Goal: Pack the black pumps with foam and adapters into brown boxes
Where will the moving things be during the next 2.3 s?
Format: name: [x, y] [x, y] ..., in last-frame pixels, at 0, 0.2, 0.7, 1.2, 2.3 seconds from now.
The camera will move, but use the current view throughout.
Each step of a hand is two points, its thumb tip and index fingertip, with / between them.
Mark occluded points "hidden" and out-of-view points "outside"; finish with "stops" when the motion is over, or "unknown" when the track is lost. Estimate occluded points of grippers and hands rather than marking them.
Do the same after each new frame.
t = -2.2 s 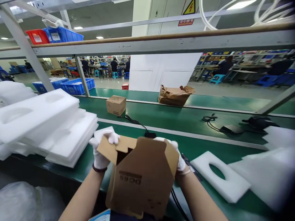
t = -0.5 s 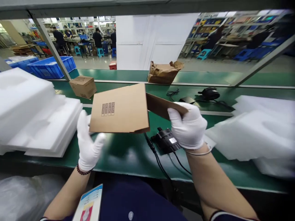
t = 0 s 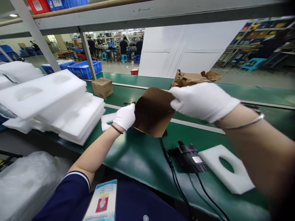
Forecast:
brown cardboard box: [151, 114] [147, 113] [147, 114] [145, 110] [145, 110]
black power adapter with cord: [165, 133] [165, 133] [165, 133] [163, 129] [170, 181]
white foam insert with cutout: [108, 121] [108, 121] [108, 121] [114, 121] [116, 127]
left hand: [132, 111]/[133, 111] [130, 108]/[130, 109] [132, 106]/[132, 109] [117, 126]/[117, 121] [164, 153]/[170, 145]
right hand: [173, 100]/[174, 98] [157, 85]/[156, 84] [155, 100]/[160, 97] [158, 123]/[163, 121] [179, 195]/[165, 175]

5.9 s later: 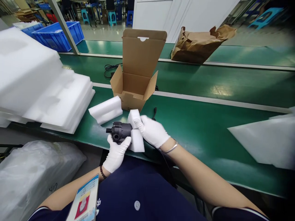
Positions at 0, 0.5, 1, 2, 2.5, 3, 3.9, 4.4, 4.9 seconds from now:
black pump with cable: [122, 132] [119, 126] [121, 123] [133, 135] [137, 142] [134, 129] [131, 130] [124, 127] [133, 82]
white foam insert with oval hole: [136, 131] [136, 118] [137, 119] [142, 133] [143, 134] [141, 115] [141, 129] [139, 123] [147, 80]
white foam insert with cutout: [106, 110] [107, 108] [109, 120] [114, 124] [115, 129] [113, 131] [112, 133] [108, 126] [121, 73]
left hand: [128, 135]/[113, 131] [105, 117]/[103, 104] [113, 133]/[115, 116] [149, 138]/[142, 123] [148, 138]/[141, 122] [145, 113]/[138, 109] [133, 113]/[131, 115] unknown
right hand: [134, 118]/[138, 119] [115, 138]/[116, 138] [115, 133]/[113, 130] [178, 170]/[173, 167] [183, 146]/[178, 150] [118, 129]/[125, 130] [145, 123]/[143, 117] [138, 125]/[138, 111] [147, 79]/[150, 75]

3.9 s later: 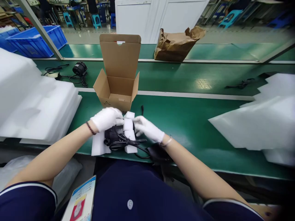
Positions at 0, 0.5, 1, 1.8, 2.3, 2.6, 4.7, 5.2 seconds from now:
brown cardboard box: [118, 83] [118, 83] [118, 83] [118, 83] [118, 83] [118, 83] [126, 101] [122, 98]
black pump with cable: [115, 136] [106, 134] [113, 88] [115, 105] stops
black power adapter with cord: [158, 153] [158, 153] [158, 153] [136, 149] [141, 160] [138, 156] hidden hidden
white foam insert with oval hole: [130, 132] [126, 126] [131, 83] [127, 91] stops
white foam insert with cutout: [99, 140] [95, 134] [104, 79] [105, 91] stops
right hand: [132, 125]/[131, 120] [125, 129]/[124, 114] [129, 82]/[133, 79] [153, 143]/[147, 139] [158, 144]/[155, 135] [148, 147]/[151, 139] unknown

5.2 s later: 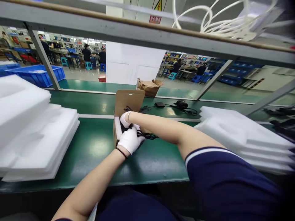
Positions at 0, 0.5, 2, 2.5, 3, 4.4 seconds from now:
brown cardboard box: [127, 120] [133, 120] [138, 120] stops
black power adapter with cord: hidden [129, 120] [125, 120] [129, 118] [135, 118] [144, 120]
left hand: [143, 137]/[136, 131] [144, 135]/[143, 131] [125, 126]/[125, 115] [126, 118]/[125, 119] [132, 127]/[135, 123] unknown

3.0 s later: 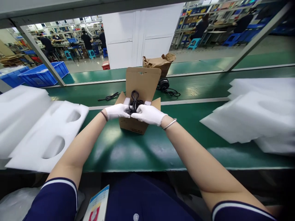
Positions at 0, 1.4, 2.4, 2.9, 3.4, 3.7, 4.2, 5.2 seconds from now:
brown cardboard box: [137, 109] [137, 109] [137, 109] [147, 108] [148, 109] [148, 118] [146, 116] [145, 115]
black power adapter with cord: [134, 107] [145, 107] [143, 112] [143, 116] [147, 114] hidden hidden hidden
right hand: [132, 115]/[138, 116] [144, 111]/[144, 103] [145, 118]/[142, 101] [145, 122]/[143, 109] [160, 101]/[163, 91] [160, 106]/[158, 108] [157, 125]/[158, 117] [148, 127]/[150, 128]

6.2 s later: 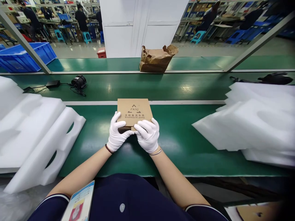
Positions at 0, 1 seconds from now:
left hand: [132, 132]/[123, 124] [134, 130]/[132, 127]

